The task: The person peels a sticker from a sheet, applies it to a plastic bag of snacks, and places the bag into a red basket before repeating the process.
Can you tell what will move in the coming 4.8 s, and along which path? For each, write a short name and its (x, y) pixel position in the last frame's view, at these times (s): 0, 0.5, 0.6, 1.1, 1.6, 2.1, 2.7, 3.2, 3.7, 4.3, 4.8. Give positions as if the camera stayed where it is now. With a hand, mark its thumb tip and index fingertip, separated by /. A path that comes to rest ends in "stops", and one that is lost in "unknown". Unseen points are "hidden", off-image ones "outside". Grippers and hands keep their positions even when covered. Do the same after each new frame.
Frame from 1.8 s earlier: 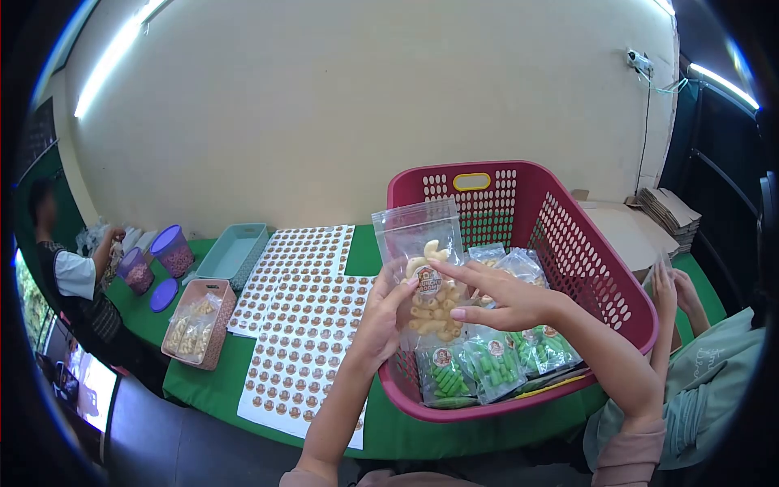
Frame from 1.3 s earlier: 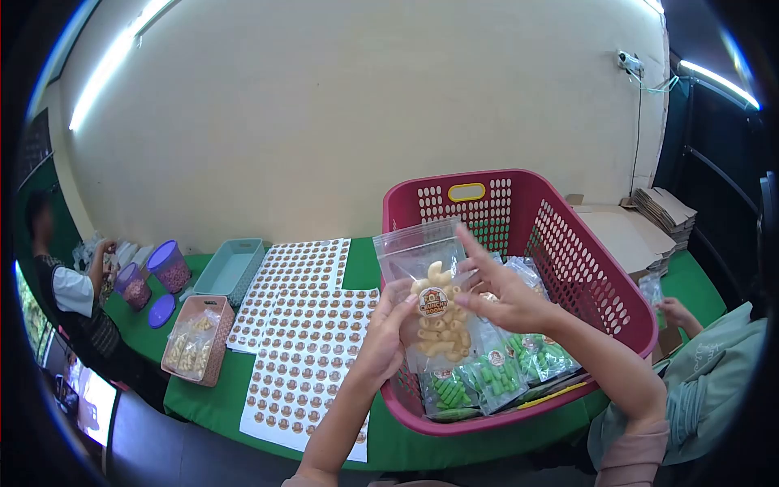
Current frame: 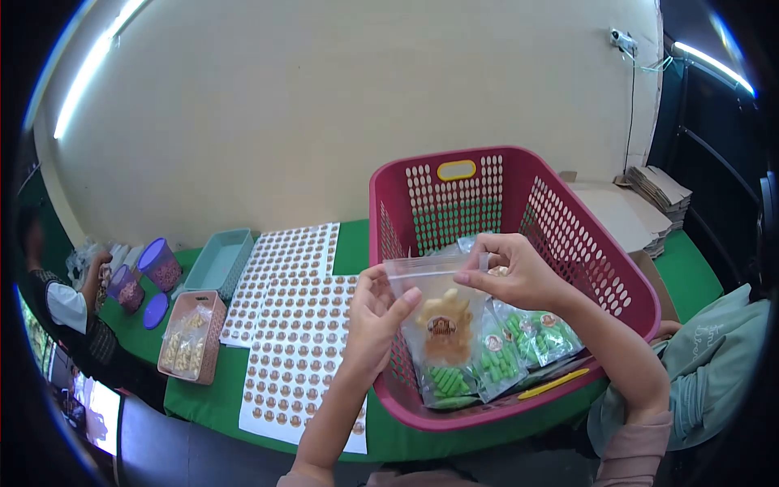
clear bag of macaroni snacks: (441, 317) (430, 301) (425, 304) (440, 329) (437, 316) (440, 274) (446, 337) (441, 322) (443, 299) (437, 284) (440, 288)
left hand: (416, 287)/(407, 278) (416, 290)/(417, 267) (397, 282)/(420, 268) (425, 306)/(425, 309) (404, 292)/(418, 285) (454, 326)/(418, 251) (419, 298)/(433, 284) (422, 295)/(423, 291) (442, 313)/(440, 296) (445, 317)/(436, 285) (458, 332)/(442, 287)
right hand: (457, 284)/(470, 279) (440, 312)/(433, 292) (446, 311)/(439, 283) (449, 306)/(451, 304) (457, 281)/(456, 279) (457, 297)/(448, 276) (451, 297)/(440, 290) (460, 285)/(466, 284) (471, 261)/(464, 247) (444, 299)/(445, 284) (441, 306)/(452, 282)

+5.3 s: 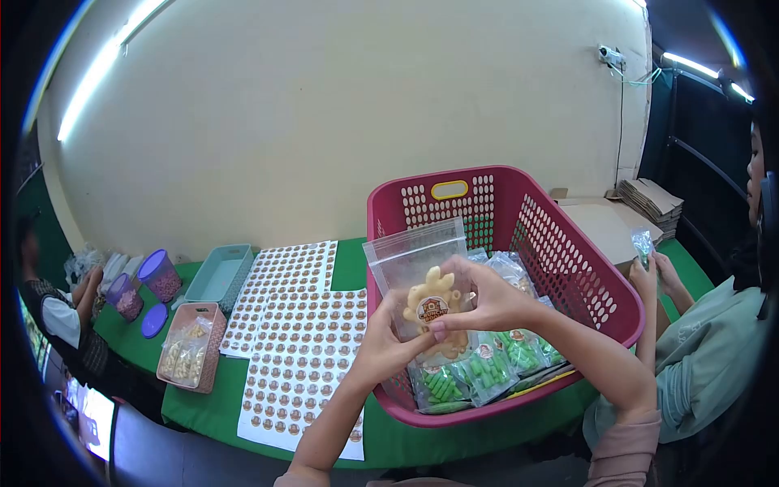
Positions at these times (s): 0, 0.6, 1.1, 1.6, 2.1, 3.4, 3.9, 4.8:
clear bag of macaroni snacks: (426, 292) (431, 297) (432, 294) (432, 321) (433, 341) (422, 319) (426, 329) (400, 285)
left hand: (447, 332)/(428, 293) (445, 335)/(426, 294) (449, 338)/(424, 291) (410, 302)/(406, 291) (421, 312)/(419, 313) (396, 296)/(411, 282) (410, 305)/(415, 299) (415, 303)/(402, 277)
right hand: (436, 326)/(440, 285) (437, 304)/(435, 289) (433, 320)/(434, 290) (439, 346)/(437, 319) (440, 304)/(437, 305) (449, 279)/(457, 239) (442, 295)/(440, 296) (438, 309)/(422, 284)

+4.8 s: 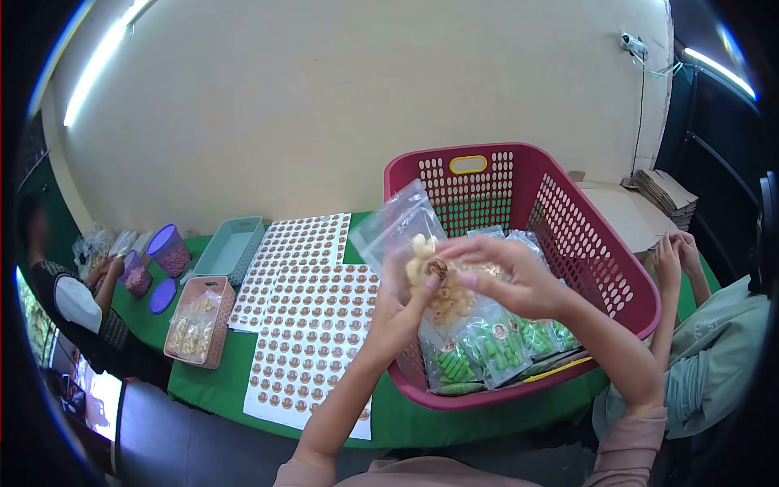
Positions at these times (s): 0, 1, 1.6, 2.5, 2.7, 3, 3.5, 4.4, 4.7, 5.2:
clear bag of macaroni snacks: (420, 258) (445, 269) (507, 195) (484, 254) (485, 266) stops
left hand: (438, 276)/(424, 248) (451, 284)/(431, 267) (413, 343)/(407, 338) (414, 361)/(400, 369) (411, 367)/(406, 371) (331, 384)/(324, 377) (303, 432)/(285, 421) (268, 445)/(258, 422) (264, 443)/(258, 422) (248, 428)/(256, 420)
right hand: (464, 284)/(447, 257) (461, 269)/(461, 252) (517, 187)/(523, 177) (471, 246)/(488, 231) (465, 284)/(477, 255) (427, 466)/(422, 437) (389, 445)/(387, 441) (256, 419)/(259, 404) (256, 419)/(256, 402) (251, 390)/(252, 369)

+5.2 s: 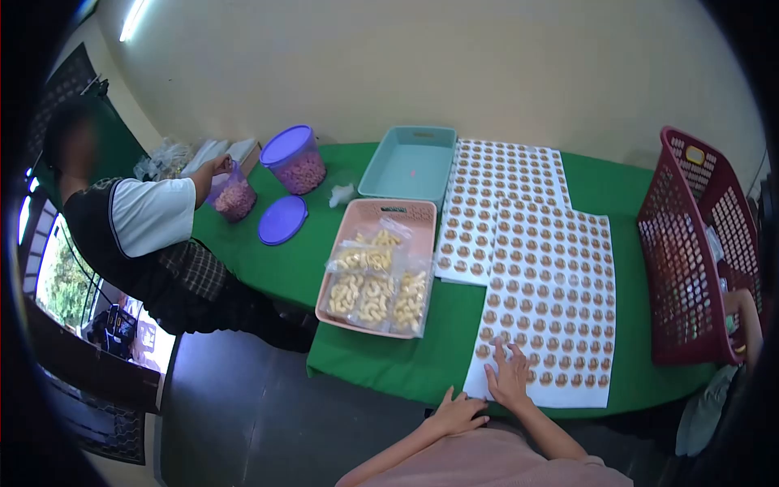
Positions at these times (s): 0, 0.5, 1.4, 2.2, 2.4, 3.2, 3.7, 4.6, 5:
clear bag of macaroni snacks: (364, 259) (364, 259) (330, 200) (594, 458) (623, 453) (656, 314) (721, 259) (740, 254) (740, 250)
round logo sticker: hidden (481, 333) (476, 448) outside outside (679, 429) hidden hidden hidden
left hand: (486, 421)/(485, 404) (375, 314)/(376, 300) (306, 220)/(318, 197) outside/(610, 458) (623, 485)/(635, 449) (677, 324)/(671, 311) (749, 278)/(738, 245) (759, 248)/(750, 243) (759, 243)/(752, 240)
right hand: (490, 368)/(500, 341) (481, 340)/(485, 337) (471, 455)/(474, 453) outside outside (670, 436)/(676, 436) unknown

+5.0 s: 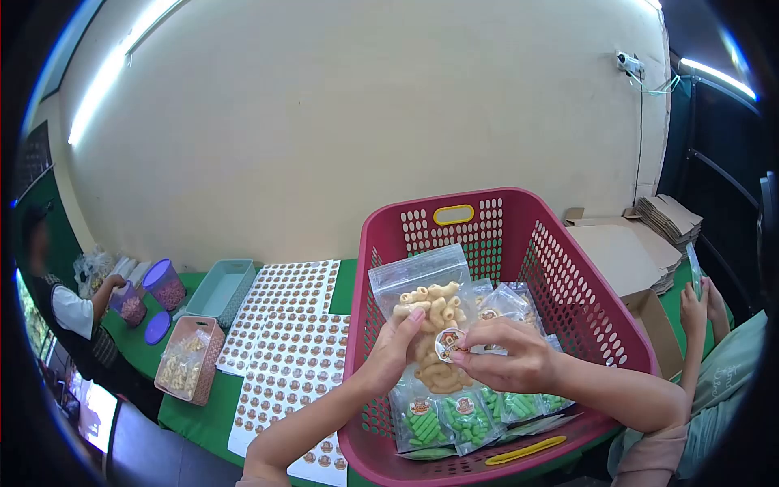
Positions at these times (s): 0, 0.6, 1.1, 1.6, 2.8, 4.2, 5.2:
round logo sticker: (450, 345) (451, 345) (451, 350) (451, 349) (463, 333) (450, 343) (436, 337)
right hand: (466, 366)/(461, 361) (467, 369)/(453, 358) (464, 371)/(454, 364) (465, 372)/(453, 365) (471, 350)/(471, 337) (458, 366)/(457, 354) (463, 365)/(451, 346)

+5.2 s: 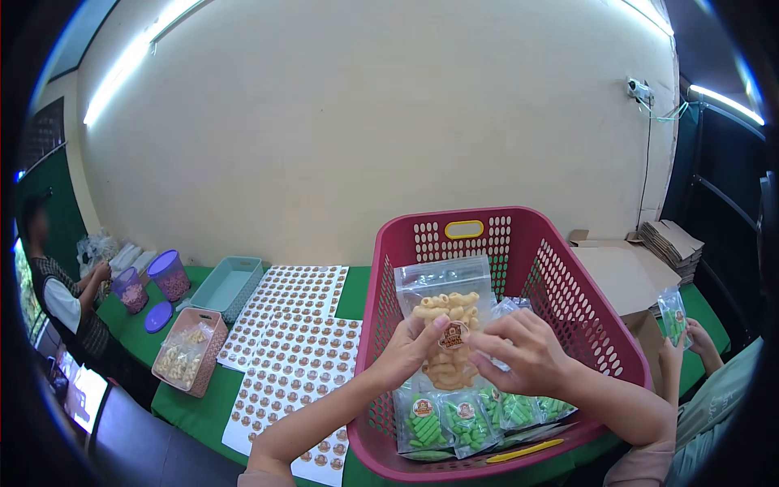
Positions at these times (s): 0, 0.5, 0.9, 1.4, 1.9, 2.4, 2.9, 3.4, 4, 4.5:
clear bag of macaroni snacks: (447, 324) (447, 328) (445, 311) (450, 314) (443, 317) (444, 317) (452, 326) (454, 330) (456, 330) (466, 340)
round logo sticker: (453, 335) (451, 335) (460, 321) (463, 338) (471, 342) (473, 330) (465, 342) (466, 345) (462, 343) (473, 356)
left hand: (445, 316)/(455, 307) (423, 304)/(455, 303) (456, 336)/(460, 308) (456, 340)/(460, 314) (465, 351)/(462, 308) (452, 331)/(457, 314) (474, 366)/(471, 318) (478, 366)/(478, 326) (471, 357)/(473, 323) (471, 371)/(480, 336)
right hand: (475, 362)/(466, 342) (457, 375)/(453, 334) (471, 326)/(474, 322) (471, 339)/(473, 342) (485, 341)/(476, 332) (491, 334)/(481, 328) (479, 343)/(477, 332) (480, 344)/(490, 318) (477, 356)/(489, 326) (461, 359)/(452, 337)

